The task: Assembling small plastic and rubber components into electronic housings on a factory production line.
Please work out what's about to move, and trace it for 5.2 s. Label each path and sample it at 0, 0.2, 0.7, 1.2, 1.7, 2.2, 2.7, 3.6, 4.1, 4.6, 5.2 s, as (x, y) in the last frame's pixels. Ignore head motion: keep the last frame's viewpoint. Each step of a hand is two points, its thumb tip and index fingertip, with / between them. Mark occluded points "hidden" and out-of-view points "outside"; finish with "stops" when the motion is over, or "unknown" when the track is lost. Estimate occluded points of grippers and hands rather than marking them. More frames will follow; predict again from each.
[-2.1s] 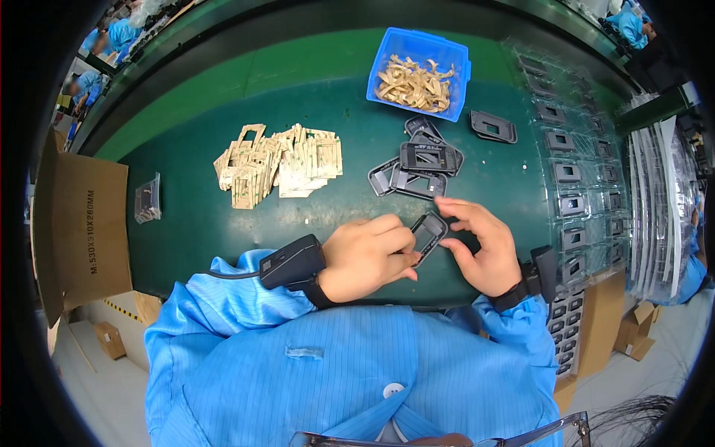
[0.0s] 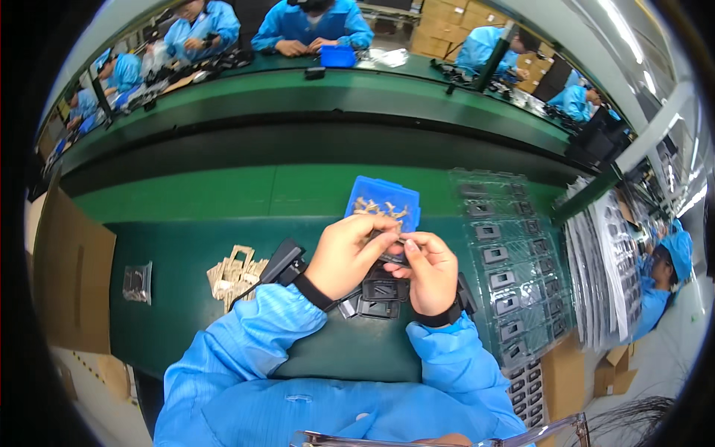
dark plastic housing with window: (394, 250) (395, 243) (389, 233) (406, 234) (400, 249) (404, 256) (405, 257) (401, 256) (396, 233) (398, 231) (404, 239)
left hand: (385, 240)/(389, 227) (382, 230)/(378, 221) (378, 224)/(378, 221) (368, 221)/(369, 211) (396, 252)/(403, 236) (394, 256)/(402, 242) (391, 249)/(399, 240) (392, 241)/(385, 241) (385, 240)/(384, 229) (388, 254)/(387, 243) (349, 217)/(358, 207)
right hand: (406, 242)/(398, 236) (401, 248)/(402, 236) (388, 264)/(396, 239) (423, 236)/(419, 225) (409, 253)/(407, 239) (412, 257)/(409, 244) (438, 240)/(416, 238) (410, 246)/(407, 236) (400, 259)/(402, 230) (396, 261)/(399, 239) (420, 238)/(418, 230)

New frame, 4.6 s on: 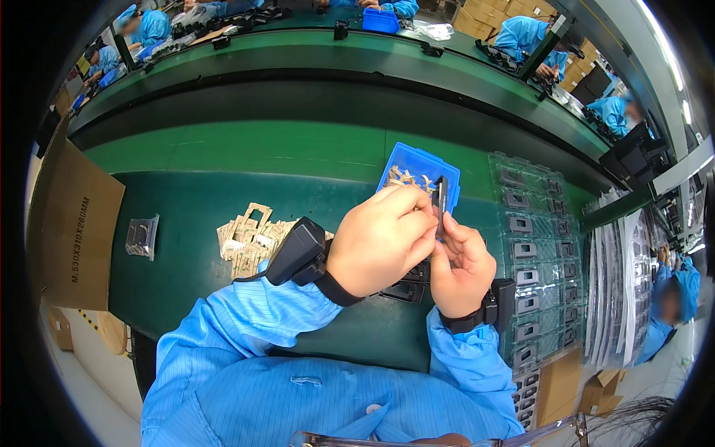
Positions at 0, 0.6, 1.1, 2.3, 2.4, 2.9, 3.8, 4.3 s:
dark plastic housing with window: (440, 209) (444, 218) (440, 236) (423, 255) (423, 255) (423, 255) hidden hidden
thin black adhesive frame with tan backing: hidden hidden hidden hidden hidden hidden (419, 255) (446, 250)
left hand: (428, 232)/(430, 221) (388, 185)/(398, 175) (426, 227)/(445, 214) (421, 252)/(401, 246) (419, 253)/(399, 246) (326, 240)/(325, 228) (414, 237)/(412, 228) (435, 226)/(435, 216)
right hand: (432, 241)/(440, 217) (462, 220)/(460, 211) (448, 233)/(449, 219) (508, 216)/(493, 212) (515, 216)/(499, 212) (488, 213)/(473, 213) (426, 233)/(422, 232) (454, 224)/(449, 226)

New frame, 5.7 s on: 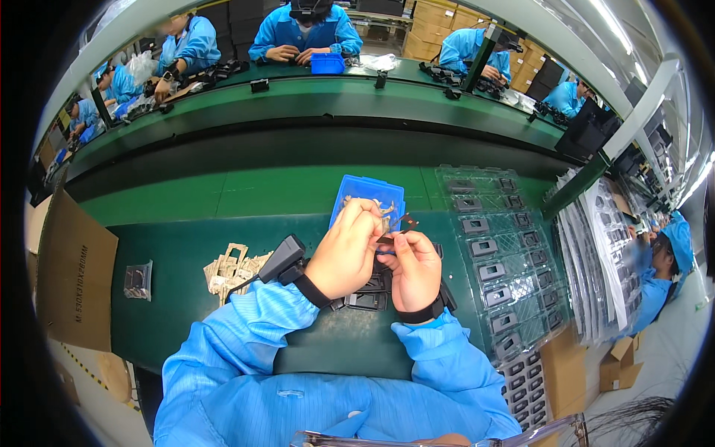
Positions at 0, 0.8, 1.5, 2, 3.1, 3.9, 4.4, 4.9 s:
thin black adhesive frame with tan backing: (395, 230) (397, 244) (405, 255) (404, 257) (395, 255) (392, 255) (411, 267) (450, 315)
left hand: (373, 240)/(373, 234) (369, 255)/(376, 242) (374, 258)/(383, 246) (372, 257)/(383, 247) (363, 250)/(372, 244) (371, 247)/(370, 245) (369, 232)/(371, 224) (412, 257)/(415, 244)
right hand: (397, 238)/(394, 235) (388, 255)/(382, 247) (386, 263)/(384, 246) (387, 265)/(383, 247) (383, 265)/(381, 246) (385, 262)/(393, 252) (425, 272)/(432, 255) (447, 332)/(463, 313)

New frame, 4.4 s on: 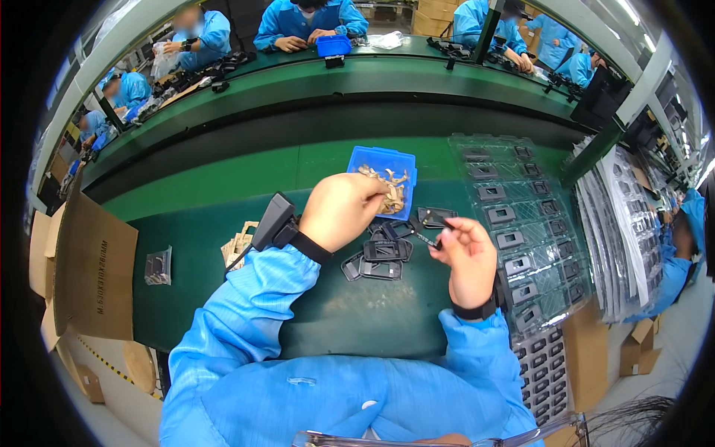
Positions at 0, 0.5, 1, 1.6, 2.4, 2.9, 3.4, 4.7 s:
dark plastic housing with window: (437, 218) (442, 216) (390, 311) (391, 314) (389, 310) (389, 313) (390, 317) (406, 190)
thin black adhesive frame with tan backing: (425, 234) (467, 285) (419, 311) (395, 314) (391, 308) (390, 312) (391, 316) hidden
left hand: (381, 199)/(382, 192) (428, 227)/(430, 213) (381, 331)/(385, 299) (373, 333)/(382, 311) (372, 339)/(384, 326) (378, 306)/(380, 289) (379, 302)/(384, 288) (395, 181)/(400, 169)
right hand: (438, 237)/(446, 220) (465, 302)/(481, 281) (428, 322)/(434, 301) (406, 327)/(406, 302) (403, 322)/(404, 292) (405, 317)/(412, 301) (401, 319)/(408, 304) (422, 183)/(422, 179)

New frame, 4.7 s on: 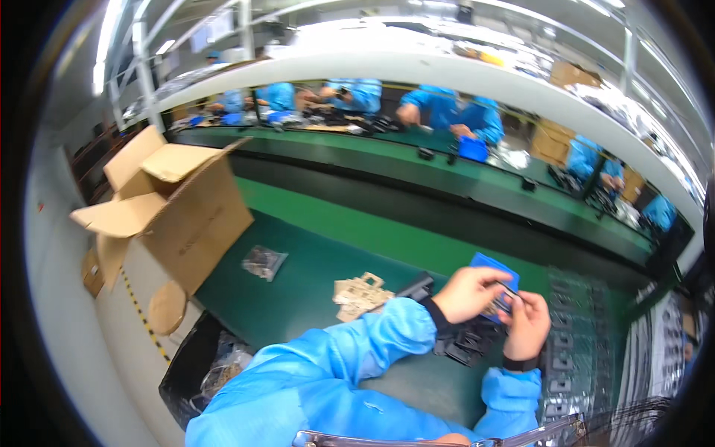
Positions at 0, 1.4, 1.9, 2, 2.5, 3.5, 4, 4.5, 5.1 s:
dark plastic housing with window: (505, 299) (508, 316) (503, 318) (503, 319) (502, 323) (499, 315) (499, 302) (505, 305) (511, 308)
left hand: (499, 290)/(506, 283) (497, 312)/(504, 303) (497, 315)/(503, 306) (496, 317)/(503, 307) (498, 314)/(491, 314) (499, 297)/(501, 297) (493, 303)/(495, 294) (502, 307)/(502, 297) (474, 275)/(470, 274)
right hand: (518, 298)/(518, 295) (508, 315)/(509, 310) (510, 318)/(513, 312) (510, 319)/(513, 313) (521, 312)/(513, 309) (516, 310)/(510, 301) (493, 320)/(504, 301) (507, 319)/(514, 302) (521, 313)/(524, 304)

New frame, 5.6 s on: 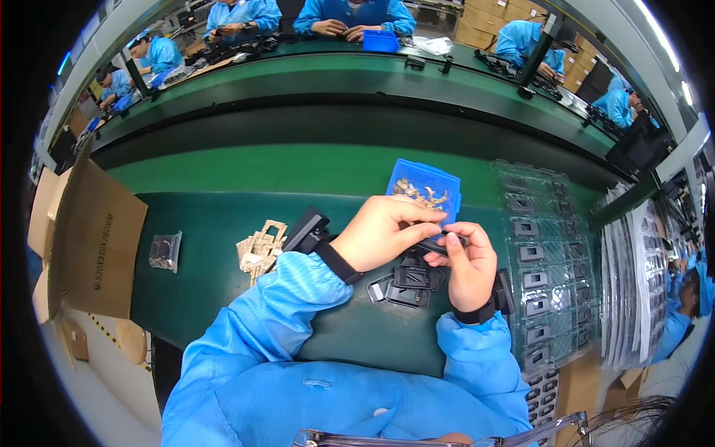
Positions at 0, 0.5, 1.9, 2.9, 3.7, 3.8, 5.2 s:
dark plastic housing with window: (442, 242) (446, 244) (411, 271) hidden hidden hidden hidden
left hand: (434, 231)/(442, 217) (430, 237)/(447, 225) (396, 254)/(383, 244) (379, 258)/(379, 251) (421, 236)/(411, 232) (424, 234)/(415, 229) unknown
right hand: (451, 237)/(449, 228) (455, 242)/(453, 232) (511, 225)/(493, 219) (412, 237)/(411, 208) (426, 232)/(423, 233) (429, 231)/(426, 232) unknown

